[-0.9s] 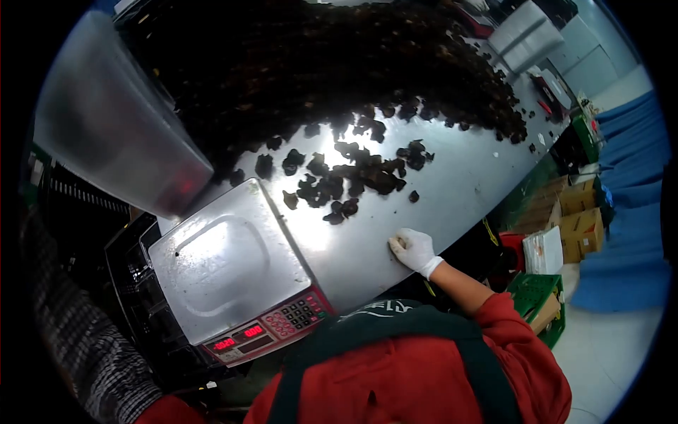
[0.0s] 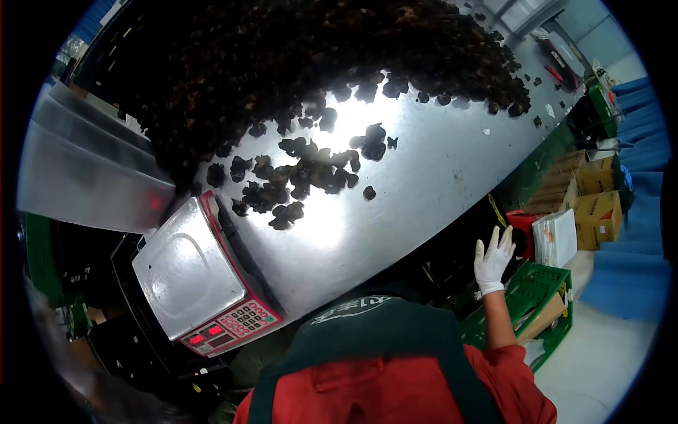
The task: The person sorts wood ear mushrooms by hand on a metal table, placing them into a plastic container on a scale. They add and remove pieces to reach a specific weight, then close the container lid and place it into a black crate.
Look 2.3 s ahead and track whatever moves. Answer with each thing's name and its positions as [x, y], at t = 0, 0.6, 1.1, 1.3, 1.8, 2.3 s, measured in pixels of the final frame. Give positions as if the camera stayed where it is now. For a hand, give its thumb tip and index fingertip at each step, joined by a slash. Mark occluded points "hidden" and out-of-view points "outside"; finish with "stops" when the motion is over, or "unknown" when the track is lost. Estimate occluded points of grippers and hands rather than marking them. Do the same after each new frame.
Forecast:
bunch of dark wood ear mushrooms: [318, 172] [318, 172] [328, 185] [323, 208] [317, 214] [321, 218]
small clump of dark wood ear mushrooms: [263, 195] [263, 195] [263, 195] [263, 195] [263, 195] [247, 200]
right hand: [476, 242]/[493, 224] [483, 199]/[485, 186] [333, 179]/[336, 152] [333, 256]/[321, 227] [329, 254]/[312, 230] [242, 202]/[237, 190]

